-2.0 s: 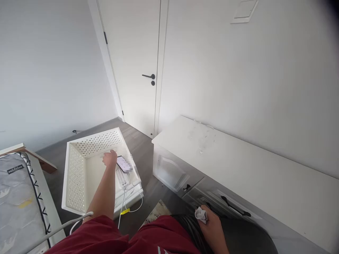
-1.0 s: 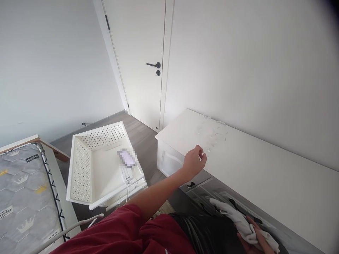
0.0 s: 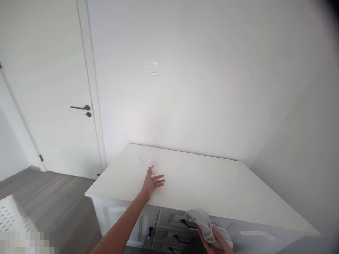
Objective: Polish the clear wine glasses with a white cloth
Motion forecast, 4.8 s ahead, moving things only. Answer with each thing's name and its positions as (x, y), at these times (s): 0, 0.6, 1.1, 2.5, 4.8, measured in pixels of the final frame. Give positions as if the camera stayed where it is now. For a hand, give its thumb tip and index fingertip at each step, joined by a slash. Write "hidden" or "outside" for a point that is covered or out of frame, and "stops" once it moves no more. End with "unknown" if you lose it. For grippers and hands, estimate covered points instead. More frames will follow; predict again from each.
white cloth: hidden (205, 194) (213, 205) (259, 216) (188, 242)
clear wine glass: (154, 168) (180, 180) (190, 187) (197, 191) (182, 198)
left hand: (151, 165)/(154, 167) (182, 178)/(179, 171) (202, 187)/(201, 181) (215, 214)/(200, 227) (227, 219)/(212, 210)

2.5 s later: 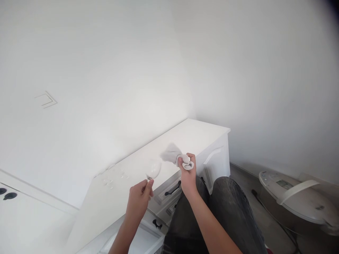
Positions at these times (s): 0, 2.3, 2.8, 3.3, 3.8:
white cloth: (177, 157) (144, 216) (154, 185) (162, 184) (157, 190)
clear wine glass: (153, 172) (141, 188) (131, 182) (147, 191) (142, 186)
left hand: (153, 180)/(151, 197) (153, 178)/(149, 179) (135, 171)/(138, 174) (150, 182)/(146, 178) (149, 179)/(146, 175)
right hand: (176, 160)/(179, 159) (137, 203)/(138, 197) (155, 178)/(155, 180) (155, 180)/(157, 183) (151, 180)/(152, 190)

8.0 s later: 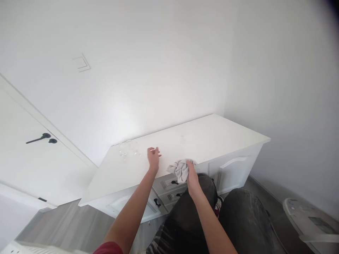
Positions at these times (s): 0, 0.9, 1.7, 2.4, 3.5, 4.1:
white cloth: (181, 170) (179, 167) (174, 171) (177, 175) (189, 170) (183, 164)
clear wine glass: (136, 152) (141, 151) (172, 161) (175, 169) (187, 173) (185, 162)
left hand: (158, 147)/(155, 149) (136, 150)/(142, 152) (170, 162)/(166, 153) (164, 167)/(163, 164) (173, 176)/(169, 178) (175, 171)/(171, 181)
right hand: (186, 159)/(180, 163) (182, 166)/(184, 163) (173, 173)/(181, 150) (179, 168)/(183, 154) (191, 168)/(191, 156) (199, 163)/(189, 148)

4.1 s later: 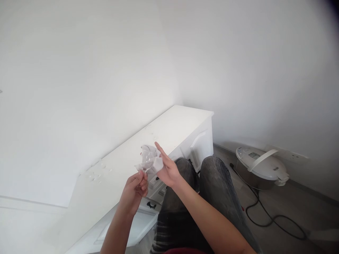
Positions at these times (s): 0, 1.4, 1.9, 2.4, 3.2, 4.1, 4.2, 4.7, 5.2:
white cloth: (151, 160) (167, 161) (154, 163) (157, 163) (144, 207) (146, 172) (148, 168) (156, 160) (156, 176)
clear wine glass: (147, 158) (165, 172) (159, 166) (157, 161) (140, 190) (124, 179) (120, 179) (117, 177) (135, 176)
left hand: (145, 170)/(146, 181) (160, 181)/(158, 195) (152, 177)/(155, 187) (156, 182)/(152, 191) (138, 184)/(143, 177) (126, 171)/(121, 170) (124, 170)/(118, 169) (116, 172)/(109, 172) (125, 168)/(129, 168)
right hand: (162, 153)/(154, 144) (166, 157)/(168, 168) (166, 148)/(142, 154) (145, 168)/(154, 157) (130, 214)/(132, 198) (134, 183)/(139, 172) (140, 172)/(140, 167) (150, 161)/(151, 159) (145, 177)/(151, 177)

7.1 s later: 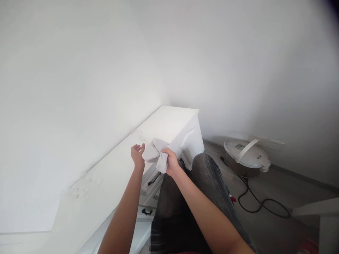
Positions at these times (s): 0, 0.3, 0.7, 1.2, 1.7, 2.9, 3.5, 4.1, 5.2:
white cloth: (152, 161) (151, 161) (139, 172) (130, 179) (142, 174) (136, 186) (148, 172) (147, 174) (132, 180)
clear wine glass: (81, 194) (81, 194) (81, 194) (81, 194) (81, 194) (81, 194) (81, 194) (70, 202) (118, 185)
left hand: (146, 142)/(140, 143) (133, 158)/(151, 154) (123, 177)/(127, 173) (107, 177)/(109, 177) (108, 179)/(112, 183) (110, 187)/(110, 187) (62, 213)/(80, 200) (63, 203)/(75, 195) (123, 182)/(122, 178)

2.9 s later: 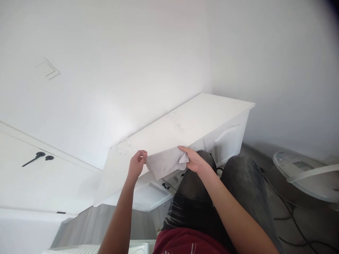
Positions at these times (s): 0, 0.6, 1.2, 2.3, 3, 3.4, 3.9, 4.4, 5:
white cloth: (167, 162) (180, 154) (180, 155) (167, 155) (172, 156) (177, 163) (177, 159) (172, 163) (179, 166)
clear wine glass: (123, 153) (123, 153) (117, 155) (157, 155) (161, 155) (172, 169) (170, 162) (164, 172) (173, 174)
left hand: (146, 155)/(146, 155) (111, 161)/(121, 156) (113, 154)/(119, 152) (160, 154)/(158, 151) (163, 159)/(163, 149) (171, 171)/(168, 179) (169, 166)/(162, 169) (161, 164)/(160, 176) (165, 165)/(169, 184)
right hand: (178, 147)/(176, 149) (183, 144)/(180, 143) (181, 149)/(179, 145) (166, 169)/(152, 155) (173, 150)/(173, 140) (175, 164)/(166, 164) (178, 150)/(166, 141) (169, 174)/(157, 163) (177, 160)/(170, 160)

